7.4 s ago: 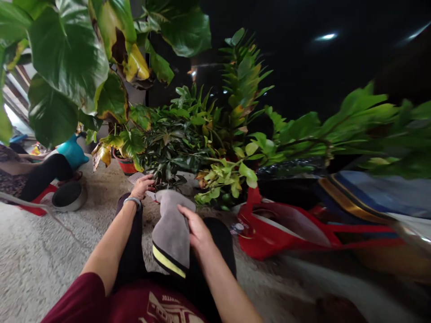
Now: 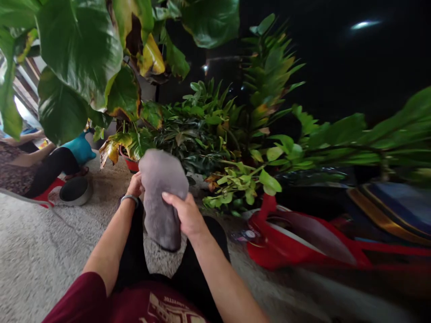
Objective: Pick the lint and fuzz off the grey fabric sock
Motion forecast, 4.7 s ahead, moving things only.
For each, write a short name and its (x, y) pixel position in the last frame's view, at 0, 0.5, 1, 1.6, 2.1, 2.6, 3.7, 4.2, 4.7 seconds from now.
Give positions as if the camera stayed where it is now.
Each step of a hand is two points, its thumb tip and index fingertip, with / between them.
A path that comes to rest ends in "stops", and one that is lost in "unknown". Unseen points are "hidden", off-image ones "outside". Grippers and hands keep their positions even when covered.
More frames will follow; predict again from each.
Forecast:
grey cloth with yellow edge: (163, 197) (160, 211) (158, 216) (173, 231) (178, 229) (156, 193) (148, 198) (156, 173) (164, 172)
right hand: (160, 193)/(162, 189) (157, 195)/(158, 191) (154, 205)/(156, 202) (171, 207)/(171, 204) (180, 206)/(181, 206) (155, 184)/(157, 183) (144, 184)/(145, 182) (151, 175)/(153, 172) (158, 173)/(162, 170)

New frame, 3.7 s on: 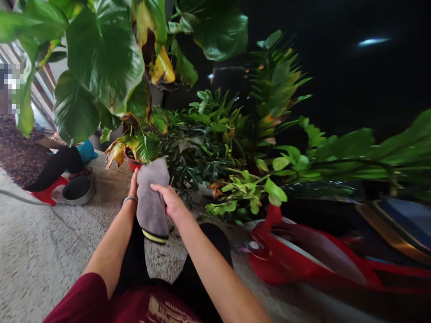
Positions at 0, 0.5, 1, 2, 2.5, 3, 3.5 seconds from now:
grey cloth with yellow edge: (153, 199) (163, 175) (170, 175) (160, 224) (164, 223) (170, 207) (180, 198)
left hand: (138, 167)/(149, 168) (139, 169)/(151, 170) (138, 168)/(151, 170) (140, 169)/(152, 172) (140, 169)/(151, 172) (142, 170)/(148, 171) (150, 173)/(154, 172)
right hand: (150, 186)/(150, 184) (157, 177)/(159, 174) (165, 176)/(168, 173) (155, 213)/(157, 212) (161, 209)/(162, 208) (170, 199)/(171, 198) (181, 192)/(182, 191)

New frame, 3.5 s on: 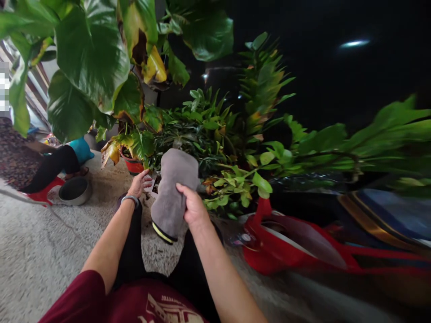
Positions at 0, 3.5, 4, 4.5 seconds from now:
grey cloth with yellow edge: (173, 194) (153, 171) (159, 183) (160, 216)
left hand: (146, 172)/(149, 171) (137, 167)/(145, 168) unknown
right hand: (174, 188)/(175, 187) (148, 177)/(151, 173) (160, 181)/(162, 179) (161, 200)/(162, 198)

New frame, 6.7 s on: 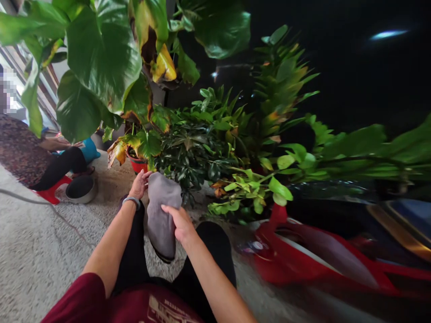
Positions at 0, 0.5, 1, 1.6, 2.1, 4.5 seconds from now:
grey cloth with yellow edge: (162, 215) (174, 199) (175, 191) (202, 190) (208, 196) (181, 208)
left hand: (143, 170)/(153, 172) (144, 170)/(152, 172) (146, 171)/(154, 174) (154, 173)/(159, 177) (170, 178)/(174, 180) (156, 181)/(153, 173)
right hand: (160, 204)/(163, 204) (169, 196)/(172, 195) (171, 194)/(174, 192) (202, 190)/(204, 188) (205, 196)/(209, 192) (174, 206)/(177, 205)

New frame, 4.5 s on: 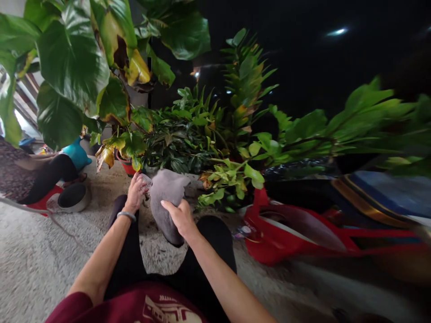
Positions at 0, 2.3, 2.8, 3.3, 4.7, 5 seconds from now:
grey cloth with yellow edge: (168, 203) (185, 153) (180, 176) (175, 194) (175, 170) (163, 202)
left hand: (144, 180)/(142, 173) (183, 154)/(181, 144) (177, 177)/(178, 166) (174, 192)/(176, 183) (177, 169)/(173, 159) (164, 201)/(163, 190)
right hand: (161, 201)/(165, 200) (184, 184)/(189, 189) (182, 184)/(189, 189) (182, 185)/(188, 189) (181, 185)/(184, 187) (181, 186)/(184, 187)

